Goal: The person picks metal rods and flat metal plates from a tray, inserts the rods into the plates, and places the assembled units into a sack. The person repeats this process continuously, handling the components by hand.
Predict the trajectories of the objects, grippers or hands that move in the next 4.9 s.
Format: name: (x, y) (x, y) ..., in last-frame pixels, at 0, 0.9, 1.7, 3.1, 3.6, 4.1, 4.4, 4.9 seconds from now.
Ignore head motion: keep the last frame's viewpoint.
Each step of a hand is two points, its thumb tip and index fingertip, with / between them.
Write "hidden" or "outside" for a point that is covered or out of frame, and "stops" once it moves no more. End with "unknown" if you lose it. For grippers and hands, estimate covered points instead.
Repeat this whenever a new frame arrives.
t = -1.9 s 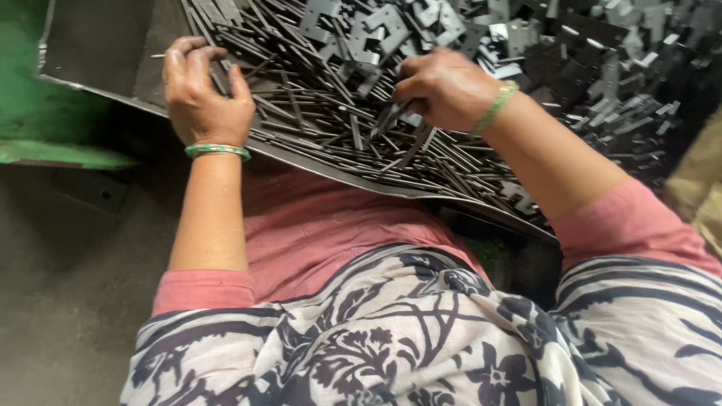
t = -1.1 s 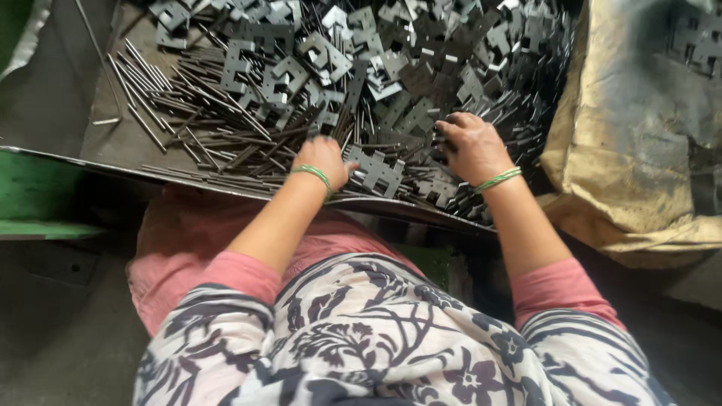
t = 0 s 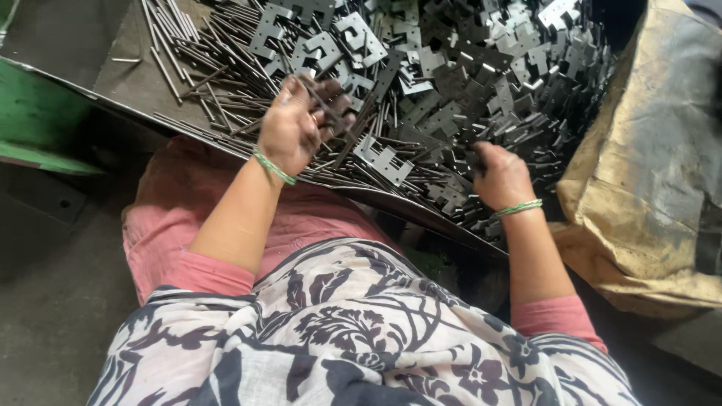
notched steel hinge plate: (382, 160) (382, 160) (382, 160) (411, 172) (407, 160) (669, 131) (685, 145) (684, 167)
notched steel hinge plate: (324, 104) (308, 102) outside (683, 171) (683, 171) hidden hidden hidden
notched steel hinge plate: (475, 161) (546, 134) outside (694, 177) (694, 177) hidden hidden hidden
notched steel hinge plate: hidden hidden hidden (595, 134) (415, 158) (675, 122) (690, 147) (697, 172)
notched steel hinge plate: hidden hidden hidden (361, 105) (361, 105) (363, 93) (399, 122) (377, 100)
left hand: (316, 92)/(322, 83) (333, 87)/(337, 87) (397, 170)/(367, 142) (398, 165)/(405, 163) (399, 119)/(419, 132) (347, 129)/(349, 125) (396, 141)/(391, 134) (390, 113)/(379, 109)
right hand: (479, 164)/(477, 143) (557, 130)/(559, 118) (705, 162)/outside (584, 144)/(603, 122) (434, 177)/(440, 138) (647, 147)/(679, 123) (669, 160)/(684, 133) (494, 144)/(495, 131)

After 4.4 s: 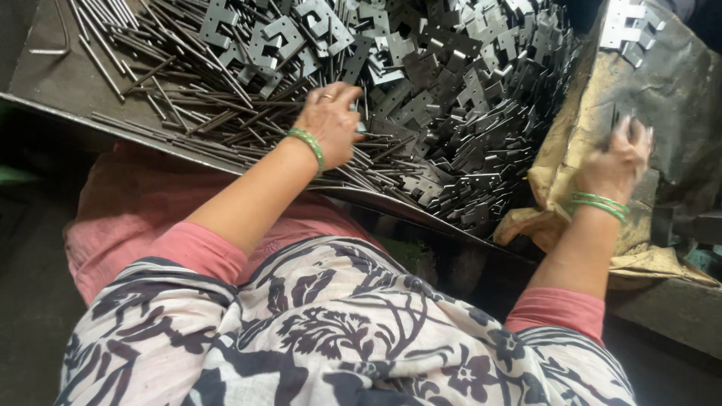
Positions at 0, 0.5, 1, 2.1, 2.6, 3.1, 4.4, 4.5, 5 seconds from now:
notched steel hinge plate: (620, 126) (620, 148) (620, 148) (620, 148) hidden hidden hidden hidden hidden
notched steel hinge plate: (625, 129) (632, 152) (632, 152) (632, 152) hidden hidden hidden hidden hidden
notched steel hinge plate: (355, 116) (330, 94) (331, 127) (373, 182) (549, 113) (624, 147) hidden hidden hidden
notched steel hinge plate: hidden hidden (485, 148) (380, 180) (557, 107) (632, 152) hidden hidden hidden
notched steel hinge plate: hidden hidden hidden hidden hidden hidden (347, 113) (370, 132) (392, 141)
notched steel hinge plate: hidden hidden hidden hidden hidden hidden (483, 114) (444, 107) (399, 155)
left hand: (355, 136)/(349, 129) (345, 107)/(334, 103) (315, 137)/(314, 128) (361, 125)/(401, 153) (295, 111)/(277, 95) (316, 110)/(305, 89) (362, 92)/(373, 92) (372, 105)/(389, 102) (390, 94)/(414, 114)
right hand: (608, 140)/(620, 115) (451, 134)/(451, 120) (512, 135)/(521, 127) (391, 170)/(374, 140) (552, 133)/(567, 106) (463, 158)/(471, 131) (478, 137)/(492, 124) (452, 139)/(467, 102) (403, 175)/(403, 146)

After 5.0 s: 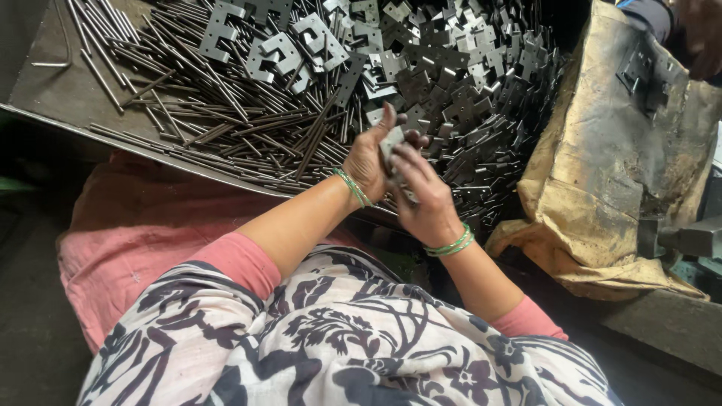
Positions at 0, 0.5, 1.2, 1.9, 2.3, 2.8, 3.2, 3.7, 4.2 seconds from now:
notched steel hinge plate: (391, 150) (660, 145) (607, 175) hidden hidden hidden hidden hidden hidden
notched steel hinge plate: (398, 164) (669, 141) (621, 191) hidden hidden hidden hidden hidden hidden
notched steel hinge plate: hidden hidden hidden (329, 126) (305, 136) (313, 129) (292, 124) (315, 138) (335, 159)
notched steel hinge plate: hidden hidden hidden (499, 117) (376, 167) (294, 139) (272, 136) (302, 143) (325, 143)
notched steel hinge plate: hidden hidden hidden hidden hidden hidden hidden (390, 132) (419, 129)
left hand: (390, 106)/(412, 125) (383, 160)/(389, 137) (350, 116)/(342, 113) (334, 121)/(341, 110) (311, 139)/(327, 102) (310, 120)/(328, 106) (286, 111)/(299, 104) (334, 141)/(327, 133) (339, 126)/(349, 130)
right hand: (401, 183)/(402, 155) (627, 173)/(649, 145) (434, 167)/(424, 153) (500, 117)/(493, 85) (389, 181)/(374, 154) (417, 141)/(412, 115) (379, 157)/(363, 143) (409, 161)/(400, 141) (426, 152)/(422, 142)

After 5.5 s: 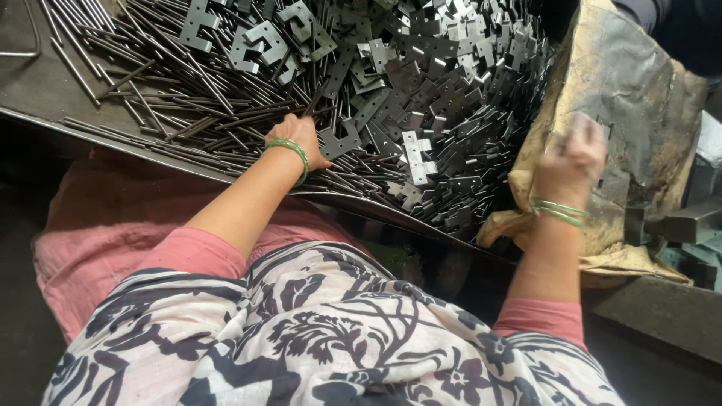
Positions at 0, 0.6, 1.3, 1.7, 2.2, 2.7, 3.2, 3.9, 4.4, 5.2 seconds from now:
notched steel hinge plate: (594, 138) (631, 156) hidden hidden hidden hidden hidden hidden hidden hidden
notched steel hinge plate: (337, 139) (285, 111) (280, 138) (363, 152) (609, 134) (611, 160) hidden hidden hidden hidden
notched steel hinge plate: hidden (423, 142) (418, 135) (372, 166) (614, 137) (621, 175) hidden hidden hidden hidden
notched steel hinge plate: hidden hidden hidden hidden hidden hidden (246, 61) (297, 139) (354, 122) (596, 144)
notched steel hinge plate: hidden hidden hidden hidden hidden hidden (370, 131) (365, 121) (355, 117) (599, 147)
notched steel hinge plate: hidden hidden hidden hidden hidden hidden hidden (254, 53) (254, 53) (281, 61)
left hand: (330, 166)/(303, 128) (282, 103)/(281, 97) (259, 85)/(285, 91) (370, 114)/(371, 120) (352, 133)/(363, 96) (354, 107)/(358, 61) (279, 92)/(285, 55) (330, 128)/(332, 114) (351, 132)/(350, 94) (271, 86)/(283, 75)
right hand: (553, 144)/(565, 124) (422, 151)/(425, 131) (419, 154)/(413, 136) (374, 172)/(378, 139) (623, 153)/(645, 124) (385, 152)/(382, 130) (373, 148)/(377, 134) (388, 133)/(393, 117) (397, 133)/(396, 104) (587, 164)/(607, 144)

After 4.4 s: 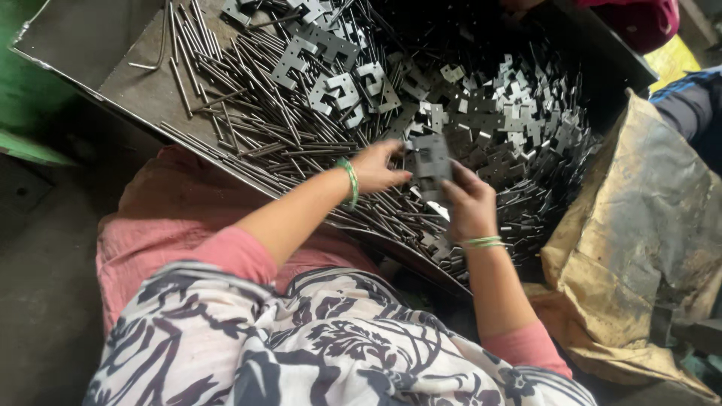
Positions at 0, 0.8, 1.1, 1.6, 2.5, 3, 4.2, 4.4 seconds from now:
notched steel hinge plate: (426, 167) (627, 227) (635, 236) (635, 236) hidden hidden hidden hidden
notched steel hinge plate: (434, 164) (631, 230) (646, 251) (646, 251) hidden hidden hidden hidden
notched steel hinge plate: (334, 92) (356, 104) (388, 169) (388, 176) (346, 153) (369, 166) (629, 248) (629, 248)
notched steel hinge plate: hidden hidden hidden hidden (436, 193) (455, 151) (639, 261) (639, 261)
notched steel hinge plate: hidden hidden hidden hidden hidden hidden (399, 128) (391, 141)
left hand: (402, 174)/(406, 141) (339, 122)/(350, 114) (376, 175)/(379, 163) (391, 186)/(394, 182) (330, 153)/(336, 146) (374, 139)/(390, 137) (373, 118)/(383, 124) (376, 166)/(369, 147)
right hand: (446, 183)/(449, 157) (613, 244)/(634, 229) (479, 173)/(487, 148) (421, 178)/(426, 153) (432, 200)/(429, 190) (439, 162)/(460, 125) (441, 182)/(447, 151) (447, 183)/(445, 166)

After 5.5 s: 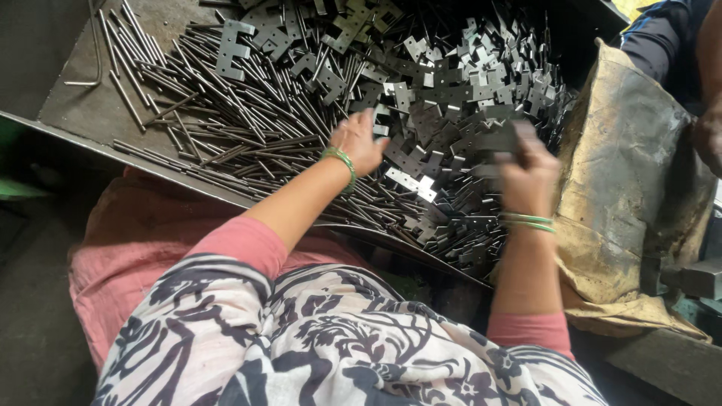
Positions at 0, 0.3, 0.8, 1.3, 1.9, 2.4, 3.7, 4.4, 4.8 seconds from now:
notched steel hinge plate: (500, 147) (624, 176) (613, 197) stops
notched steel hinge plate: hidden hidden (376, 140) (343, 125) (332, 135) (525, 140) (633, 212) stops
notched steel hinge plate: hidden hidden hidden (475, 133) (443, 135) (530, 147) (637, 217) stops
notched steel hinge plate: hidden hidden (375, 115) (375, 115) (375, 115) (378, 111) (333, 131) (354, 160) (530, 150)
left hand: (388, 143)/(373, 121) (353, 145)/(359, 114) (371, 142)/(371, 136) (349, 144)/(348, 122) (348, 111)/(358, 116) (394, 154)/(394, 124) (338, 139)/(335, 120) (345, 130)/(371, 139) (367, 128)/(351, 118)
right hand: (506, 165)/(509, 137) (609, 192)/(637, 165) (410, 133)/(427, 99) (477, 143)/(491, 112) (450, 149)/(461, 115) (534, 165)/(542, 140) (423, 156)/(421, 143) (380, 171)/(376, 131) (520, 168)/(530, 140)

